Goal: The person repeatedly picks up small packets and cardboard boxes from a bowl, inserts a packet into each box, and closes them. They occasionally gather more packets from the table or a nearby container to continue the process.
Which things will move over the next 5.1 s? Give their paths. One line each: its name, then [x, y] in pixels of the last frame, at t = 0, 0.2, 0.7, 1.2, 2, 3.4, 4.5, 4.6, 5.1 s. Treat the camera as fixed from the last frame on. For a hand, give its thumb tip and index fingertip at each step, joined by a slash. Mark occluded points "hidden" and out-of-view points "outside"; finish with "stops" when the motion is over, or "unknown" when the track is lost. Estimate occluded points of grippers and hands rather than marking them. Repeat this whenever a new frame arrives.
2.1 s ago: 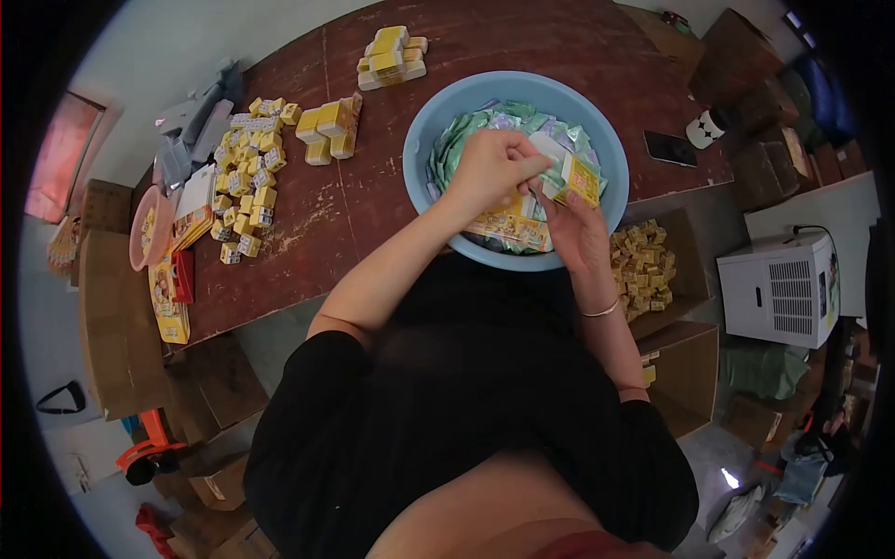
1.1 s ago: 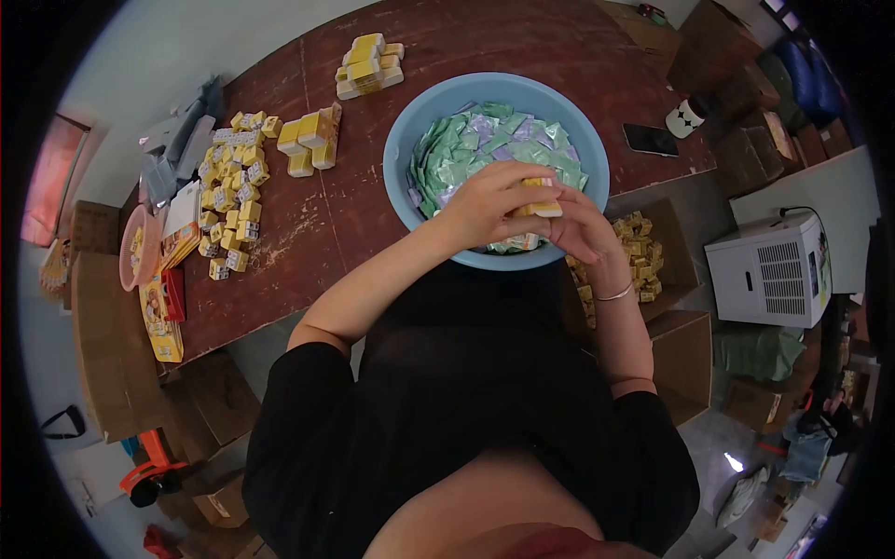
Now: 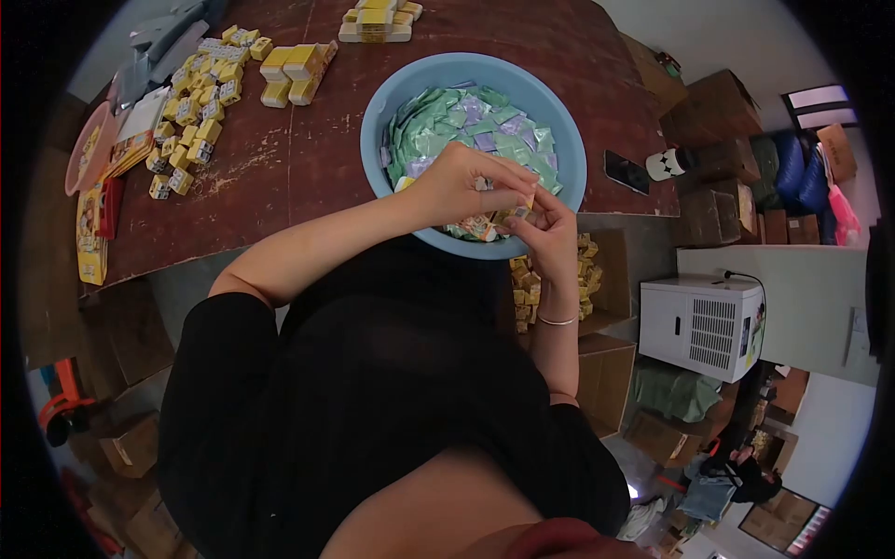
small yellow cardboard box: [519, 210] [513, 209] [545, 220] hidden hidden hidden hidden hidden hidden
small yellow cardboard box: [473, 226] [473, 226] [473, 226] [498, 171] [546, 201] [533, 222] [532, 174] [531, 183] [541, 201]
left hand: [517, 201]/[529, 189] [513, 201]/[526, 188] [487, 225]/[528, 186] [478, 205]/[502, 163] [527, 203]/[557, 196] [523, 223]/[546, 213] [542, 154]/[540, 149] [544, 166]/[542, 162] [535, 208]/[563, 191]
right hand: [507, 219]/[516, 174] [503, 220]/[511, 175] [544, 236]/[547, 197] [570, 228]/[594, 183] [515, 228]/[513, 183] [501, 229]/[511, 195] [545, 185]/[545, 156] [544, 186]/[536, 155] [541, 208]/[527, 173]

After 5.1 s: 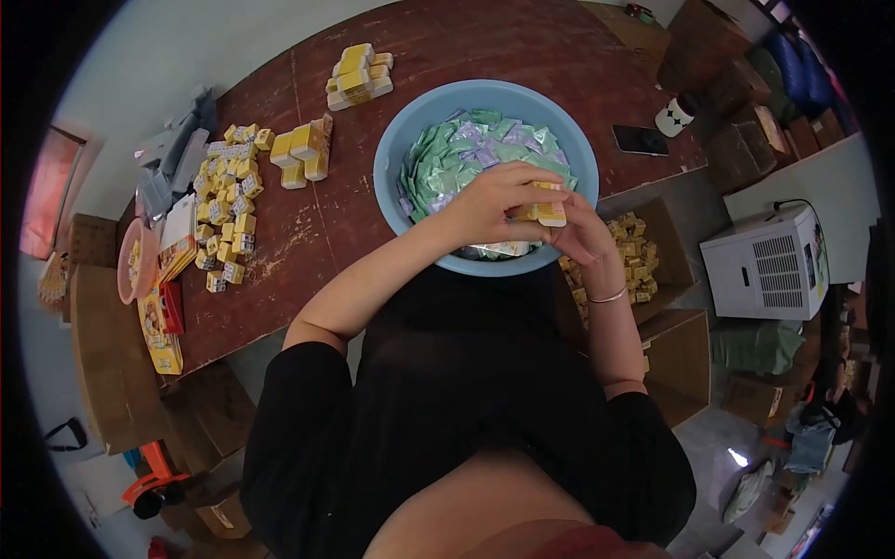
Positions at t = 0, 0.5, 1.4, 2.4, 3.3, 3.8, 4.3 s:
small yellow cardboard box: [496, 249] [496, 249] [496, 249] [483, 244] [536, 161] [533, 186] [539, 202]
left hand: [542, 214]/[560, 190] [532, 204]/[547, 187] [543, 227]/[557, 198] [462, 243]/[501, 198] [509, 165]/[515, 127] [517, 181]/[528, 170] [536, 211]/[564, 175]
right hand: [549, 211]/[528, 182] [531, 217]/[531, 171] [546, 217]/[546, 181] [645, 208]/[665, 189] [520, 178]/[520, 137] [517, 205]/[507, 172] [529, 210]/[519, 182]

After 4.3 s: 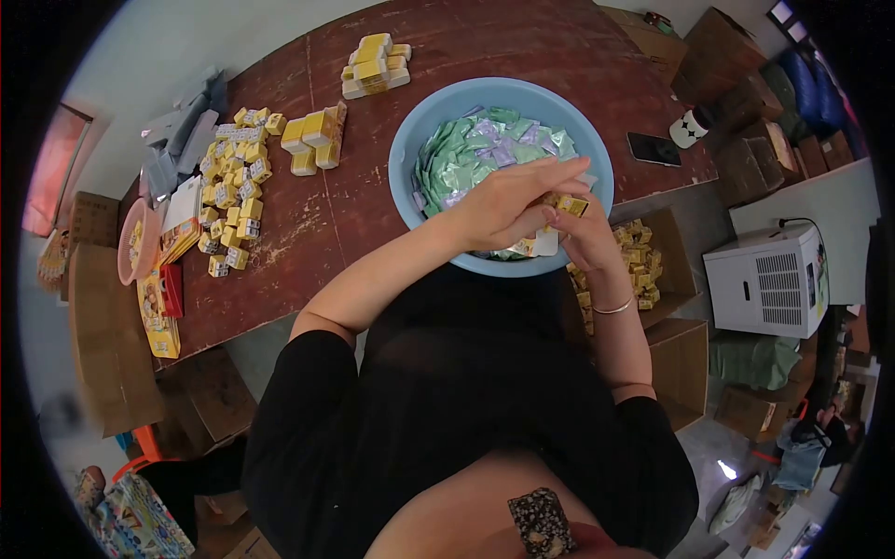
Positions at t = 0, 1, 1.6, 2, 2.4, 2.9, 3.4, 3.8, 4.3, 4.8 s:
small yellow cardboard box: [565, 207] [570, 207] [586, 169] [567, 172] [555, 187] [560, 197] [552, 210] [558, 211] [562, 186] [561, 198]
small green packet: hidden hidden [494, 121] [555, 161] hidden hidden hidden hidden hidden hidden
left hand: [558, 215]/[589, 182] [543, 201]/[561, 176] [491, 124]/[495, 119] [553, 145]/[548, 129] [553, 172]/[561, 165] [562, 186]/[571, 168] [554, 194]/[571, 188] [559, 210]/[577, 195] [559, 204]/[577, 179] [559, 191]/[569, 173]
right hand: [549, 213]/[540, 185] [545, 216]/[549, 188] [584, 179]/[590, 157] [559, 183]/[572, 152] [572, 178]/[548, 161] [576, 186]/[548, 168] [562, 200]/[547, 180] [562, 201]/[547, 184] [559, 216]/[560, 173] [556, 217]/[561, 172]

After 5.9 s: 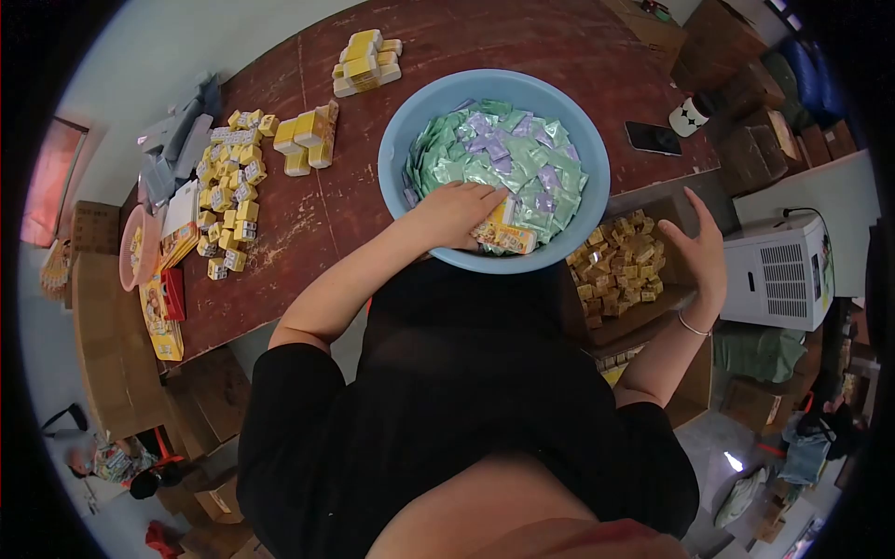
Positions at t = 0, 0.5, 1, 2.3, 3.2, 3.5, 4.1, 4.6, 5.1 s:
small yellow cardboard box: [501, 229] [545, 202] [564, 188] [569, 206] [585, 145] [543, 140] [532, 143] [523, 166] [528, 163]
small green packet: hidden hidden hidden hidden [512, 106] [542, 144] hidden hidden hidden
left hand: [475, 242]/[506, 191] [532, 197]/[544, 206] [539, 187]/[556, 171] [559, 209]/[572, 193] [507, 109]/[509, 104] [531, 130]/[531, 104] [531, 147]/[529, 144] [541, 172]/[549, 152] [540, 183]/[555, 162]
right hand: [664, 225]/[683, 187] [558, 236]/[537, 166] [530, 217]/[539, 178] [531, 217]/[539, 187] [577, 164]/[590, 144] [542, 160]/[548, 134] [554, 163]/[539, 142] [540, 175]/[527, 157] [537, 195]/[539, 153]

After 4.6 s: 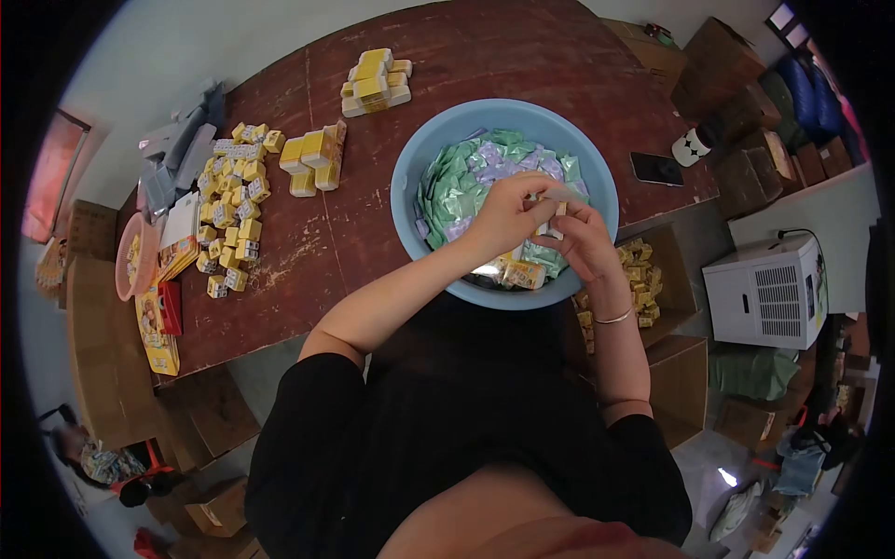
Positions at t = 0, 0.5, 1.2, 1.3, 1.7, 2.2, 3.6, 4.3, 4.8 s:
small yellow cardboard box: [551, 215] [561, 215] [566, 231] [598, 242] hidden hidden hidden hidden hidden
small yellow cardboard box: [512, 271] [512, 271] [512, 271] [512, 271] [512, 265] [555, 263] [566, 249] [588, 241] [642, 208]
left hand: [558, 214]/[567, 193] [559, 226]/[576, 207] [552, 252]/[575, 227] [534, 264]/[563, 220] [484, 271]/[526, 222] [535, 247]/[548, 244] [569, 238]/[579, 226] [553, 210]/[552, 194] [539, 181]/[531, 175]
right hand: [557, 215]/[543, 196] [554, 237]/[556, 192] [570, 249]/[566, 209] [601, 254]/[600, 215] [627, 254]/[640, 214] [565, 281]/[537, 214] [541, 249]/[542, 219] [575, 241]/[570, 218] [625, 213]/[637, 190]

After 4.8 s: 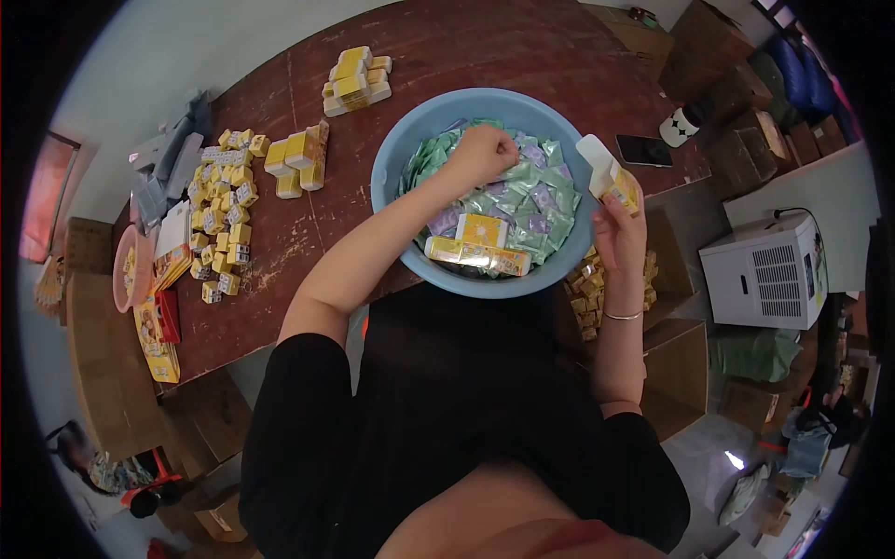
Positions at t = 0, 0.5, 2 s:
small yellow cardboard box: [617, 186] [552, 195] [548, 218]
left hand: [519, 168]/[511, 162] [539, 167]/[532, 171] [539, 213]/[551, 197]
right hand: [607, 194]/[619, 170] [555, 201]/[554, 169] [538, 231]/[539, 186]

